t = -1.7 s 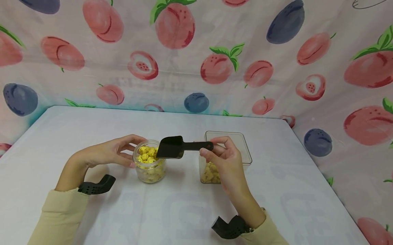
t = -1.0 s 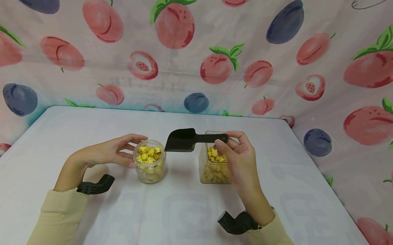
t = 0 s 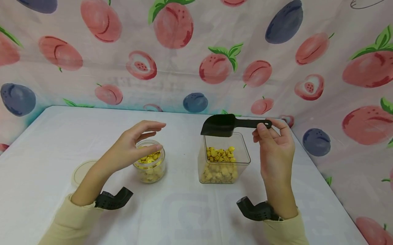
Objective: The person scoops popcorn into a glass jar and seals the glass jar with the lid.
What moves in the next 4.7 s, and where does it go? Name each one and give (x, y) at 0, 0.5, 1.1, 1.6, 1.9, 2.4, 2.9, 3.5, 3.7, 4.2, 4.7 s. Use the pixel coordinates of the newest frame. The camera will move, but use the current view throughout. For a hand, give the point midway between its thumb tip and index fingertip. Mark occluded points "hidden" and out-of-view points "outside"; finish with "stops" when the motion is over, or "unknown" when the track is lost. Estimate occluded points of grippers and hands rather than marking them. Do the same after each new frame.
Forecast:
black plastic scoop: (230, 125) (247, 129) (243, 138) (235, 142) (231, 145) (234, 142) (230, 144) (229, 143) (229, 144) (226, 146) (223, 145)
left hand: (164, 137) (186, 141) (204, 155) stops
right hand: (263, 122) (273, 119) (251, 123) (235, 129) (231, 132) (243, 128) (245, 128) (247, 128) (246, 129) (243, 131) (240, 133)

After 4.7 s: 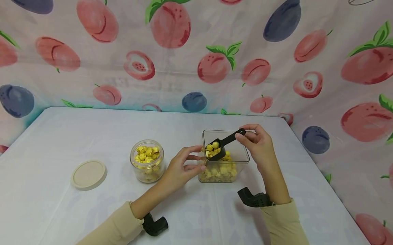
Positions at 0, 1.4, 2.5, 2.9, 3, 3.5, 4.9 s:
black plastic scoop: (222, 144) (228, 145) (225, 149) (224, 149) (224, 147) (226, 146) (232, 142)
scoopful of yellow popcorn: hidden hidden hidden (215, 157) (215, 155) (215, 154) (218, 147)
right hand: (239, 132) (244, 127) (241, 135) (240, 135) (241, 134) (244, 134) (250, 133)

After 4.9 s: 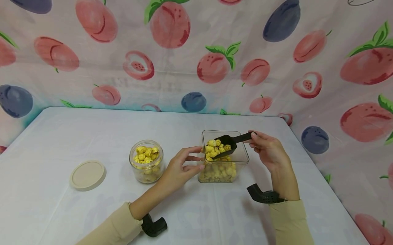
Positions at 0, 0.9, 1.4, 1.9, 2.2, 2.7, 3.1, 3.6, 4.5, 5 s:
black plastic scoop: (232, 142) (237, 137) (239, 136) (238, 132) (233, 130) (224, 131) (212, 133) (195, 136) (177, 146) (175, 147)
scoopful of yellow popcorn: (217, 148) (222, 140) (224, 138) (221, 133) (217, 132) (206, 133) (194, 136) (179, 139) (158, 150) (150, 152)
right hand: (249, 133) (257, 131) (259, 130) (259, 127) (258, 126) (251, 126) (239, 128) (224, 132) (204, 142) (201, 144)

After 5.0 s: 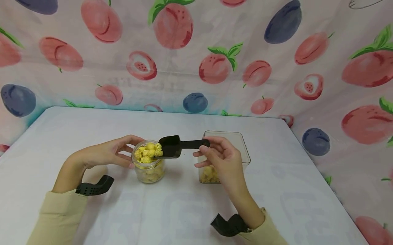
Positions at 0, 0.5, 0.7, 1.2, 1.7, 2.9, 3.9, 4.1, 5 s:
black plastic scoop: (177, 146) (176, 138) (170, 143) (174, 139) (162, 144) (160, 142) (164, 143) (176, 134) (234, 131)
right hand: (203, 143) (193, 133) (184, 134) (189, 133) (178, 140) (179, 141) (182, 139) (196, 132) (256, 117)

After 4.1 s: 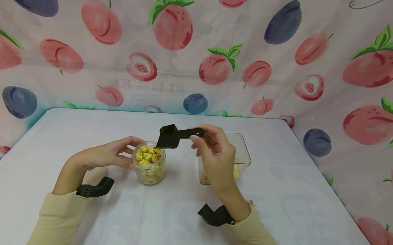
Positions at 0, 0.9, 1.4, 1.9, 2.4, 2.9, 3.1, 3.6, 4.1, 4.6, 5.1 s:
black plastic scoop: (176, 135) (234, 132) (239, 138) (237, 145) (240, 144) (237, 147) (235, 148) (235, 149) (237, 151) (231, 154) (227, 156)
right hand: (195, 133) (256, 118) (258, 124) (255, 129) (258, 128) (250, 130) (249, 131) (250, 133) (252, 138) (248, 143) (244, 146)

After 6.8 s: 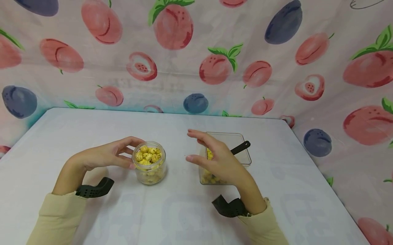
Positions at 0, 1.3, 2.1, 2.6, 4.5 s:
round beige jar lid: (93, 176) (93, 176) (93, 176) (93, 176) (99, 170)
left hand: (143, 155) (144, 155) (143, 154) (132, 147) (108, 166)
right hand: (188, 146) (159, 158) stops

